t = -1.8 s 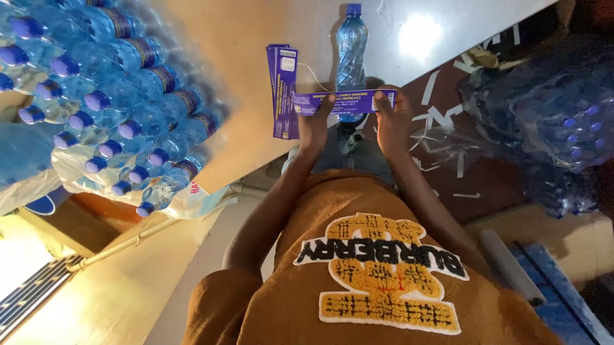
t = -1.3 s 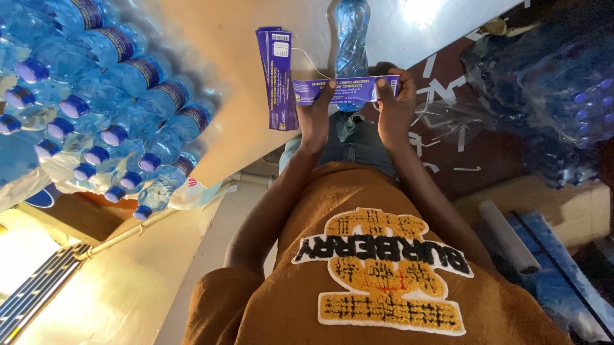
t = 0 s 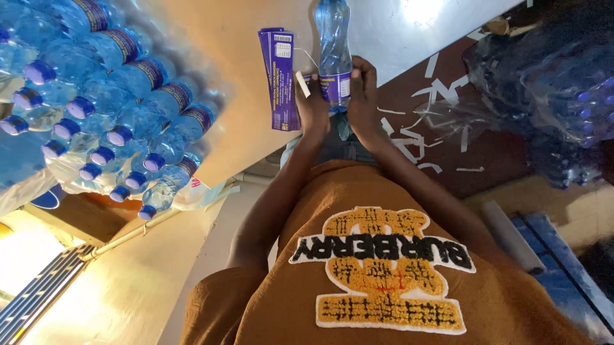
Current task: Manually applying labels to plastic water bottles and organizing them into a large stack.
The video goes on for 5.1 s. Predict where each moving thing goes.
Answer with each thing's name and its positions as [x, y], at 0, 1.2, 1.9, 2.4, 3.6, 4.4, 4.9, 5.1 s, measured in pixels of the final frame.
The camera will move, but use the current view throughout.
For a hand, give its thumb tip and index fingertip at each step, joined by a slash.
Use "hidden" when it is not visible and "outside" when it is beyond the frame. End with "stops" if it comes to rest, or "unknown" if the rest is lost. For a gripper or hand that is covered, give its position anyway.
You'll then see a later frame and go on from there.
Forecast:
blue plastic water bottle: [334, 53] [400, 95] [406, 156] [243, 158] [179, 169] stops
purple bottle label: [335, 87] [357, 134] [370, 193] hidden hidden hidden hidden hidden
purple bottle label: [282, 80] [282, 80] [282, 80] [282, 80] [275, 91] [265, 119] [429, 66] [471, 98]
white label backing paper: hidden hidden hidden hidden hidden hidden [360, 97] [371, 126]
left hand: [315, 73]/[312, 68] [379, 142]/[347, 127] [353, 153]/[349, 158] [270, 162]/[228, 157] [231, 127]/[208, 122] [298, 127]/[286, 105] [337, 108]/[327, 101] [349, 117]/[343, 119]
right hand: [357, 74]/[352, 59] [473, 71]/[395, 62] [479, 115]/[405, 141] [254, 205]/[233, 155] [275, 46]/[265, 44] [306, 100]/[299, 100] [477, 130]/[481, 134] [506, 123]/[518, 116]

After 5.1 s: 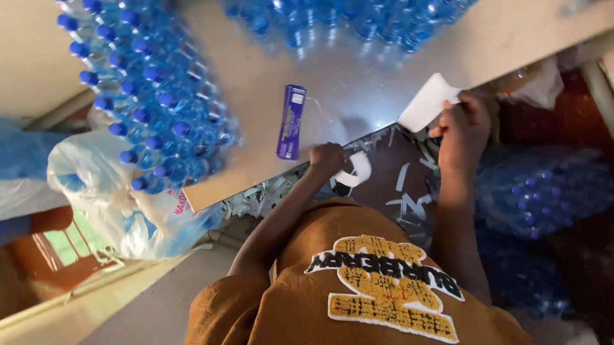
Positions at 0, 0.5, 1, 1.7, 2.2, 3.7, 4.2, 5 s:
blue plastic water bottle: hidden hidden hidden [294, 19] [335, 81] [322, 93] [317, 100] [368, 63]
purple bottle label: [426, 103] [374, 102] [316, 59] [372, 116] [336, 103] [321, 114] [313, 120] [338, 93]
white label backing paper: [357, 171] [351, 186] hidden hidden hidden hidden hidden hidden
left hand: [340, 158]/[335, 160] [390, 126]/[388, 118] [339, 99]/[332, 85] [308, 28]/[293, 13] [340, 107]/[326, 97] [311, 117]/[307, 113] [302, 117]/[302, 117] [336, 88]/[327, 85]
right hand: [448, 104]/[454, 100] [415, 123]/[411, 115] [385, 151]/[382, 150] [402, 119]/[403, 117] [364, 98]/[368, 104] [334, 98]/[336, 104] [329, 81]/[317, 90] [406, 32]/[360, 37]

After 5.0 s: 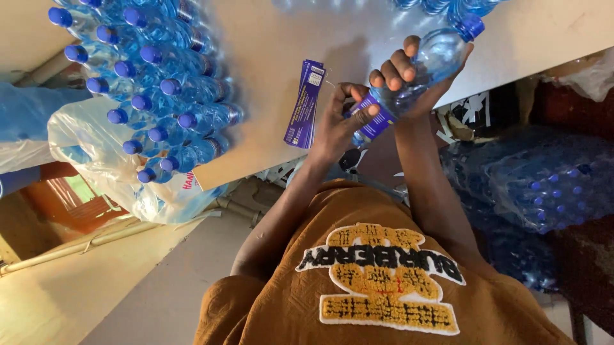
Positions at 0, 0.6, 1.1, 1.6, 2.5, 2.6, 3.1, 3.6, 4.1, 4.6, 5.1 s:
blue plastic water bottle: [414, 80] [359, 101] [244, 148] [226, 146] [225, 149] [226, 146] [224, 147] [217, 148] stops
purple bottle label: [374, 116] [336, 144] hidden hidden hidden hidden hidden hidden hidden hidden hidden
left hand: [373, 111]/[361, 100] [317, 118]/[323, 116] [261, 150]/[228, 145] [236, 162]/[212, 166] [214, 160]/[181, 164] [211, 160]/[179, 162] [193, 171]/[170, 157] [185, 162]/[171, 159] [182, 162]/[171, 158] outside outside
right hand: [470, 46]/[411, 54] [399, 50]/[344, 86] [255, 166]/[244, 134] [323, 129]/[327, 111] [222, 172]/[229, 137] [216, 166]/[225, 133] [232, 163]/[236, 134] [234, 154]/[241, 130] [224, 138]/[230, 118] [257, 132]/[264, 119] [308, 138]/[315, 134]

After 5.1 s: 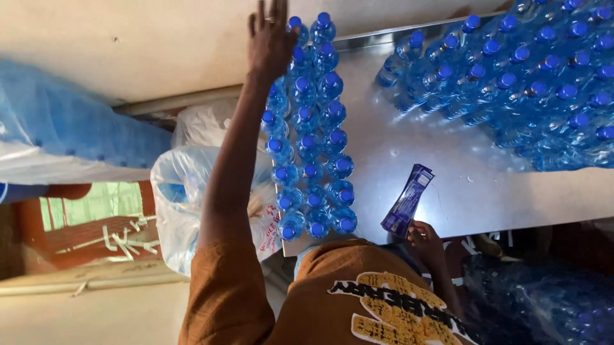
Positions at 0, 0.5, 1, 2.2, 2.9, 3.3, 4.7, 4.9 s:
left hand: [296, 26]/outside [351, 24]/outside [295, 92]/[289, 69] [263, 188]/[272, 186] [266, 189]/[274, 188] [265, 187]/[271, 184] [242, 152]/[240, 144] [244, 184]/[244, 178]
right hand: [411, 228]/[412, 225] [412, 223]/[413, 219] [409, 211]/[413, 205] [239, 29]/[246, 4] [290, 61]/[283, 59] [295, 83]/[293, 82] [300, 115]/[298, 114] [301, 116]/[299, 114]

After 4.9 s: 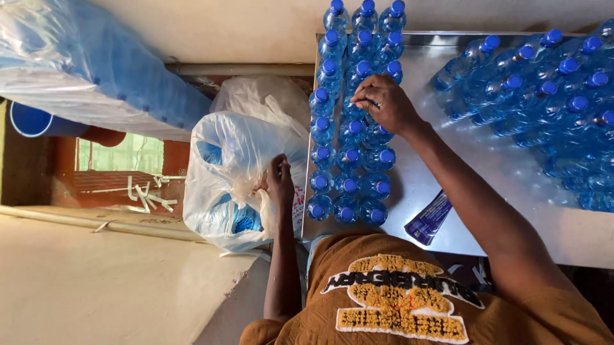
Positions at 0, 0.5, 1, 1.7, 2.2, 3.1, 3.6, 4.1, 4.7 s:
left hand: [283, 161]/[284, 155] [286, 178]/[283, 172] [285, 183]/[282, 177] [289, 186]/[285, 180] [293, 186]/[287, 180] [294, 182]/[291, 174] [328, 180]/[325, 178] [289, 201]/[289, 190] [328, 218]/[309, 202]
right hand: [357, 103]/[355, 102] [342, 129]/[345, 122] [317, 153]/[316, 128] [324, 156]/[319, 138] [343, 166]/[344, 162] [345, 191]/[345, 188] [346, 214]/[346, 211] [400, 206]/[398, 201] [366, 224]/[380, 208]

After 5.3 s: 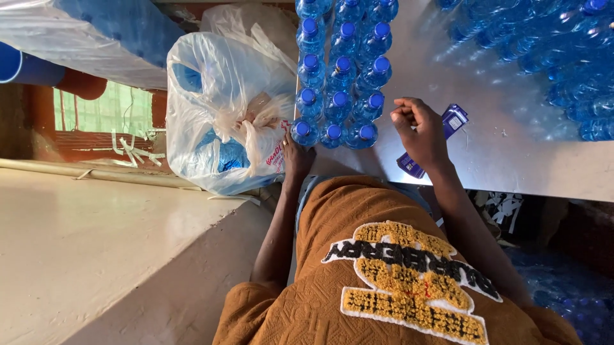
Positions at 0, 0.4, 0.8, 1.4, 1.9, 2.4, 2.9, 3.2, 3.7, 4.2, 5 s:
left hand: [315, 147]/[291, 124] [305, 156]/[293, 138] [302, 153]/[293, 137] [296, 100]/[281, 82] [312, 88]/[307, 88] [313, 90]/[311, 89] [312, 92]/[311, 90] [306, 82]/[303, 77] [317, 44]/[309, 18] [316, 44]/[308, 16] [319, 49]/[309, 17]
right hand: [396, 115]/[396, 102] [387, 124]/[384, 116] [322, 140]/[321, 133] [324, 138]/[319, 131] [327, 132]/[326, 126] [326, 106]/[326, 104] [337, 80]/[333, 76] [338, 79]/[337, 78] [340, 83]/[338, 81] [336, 50]/[332, 49] [338, 13]/[334, 11]

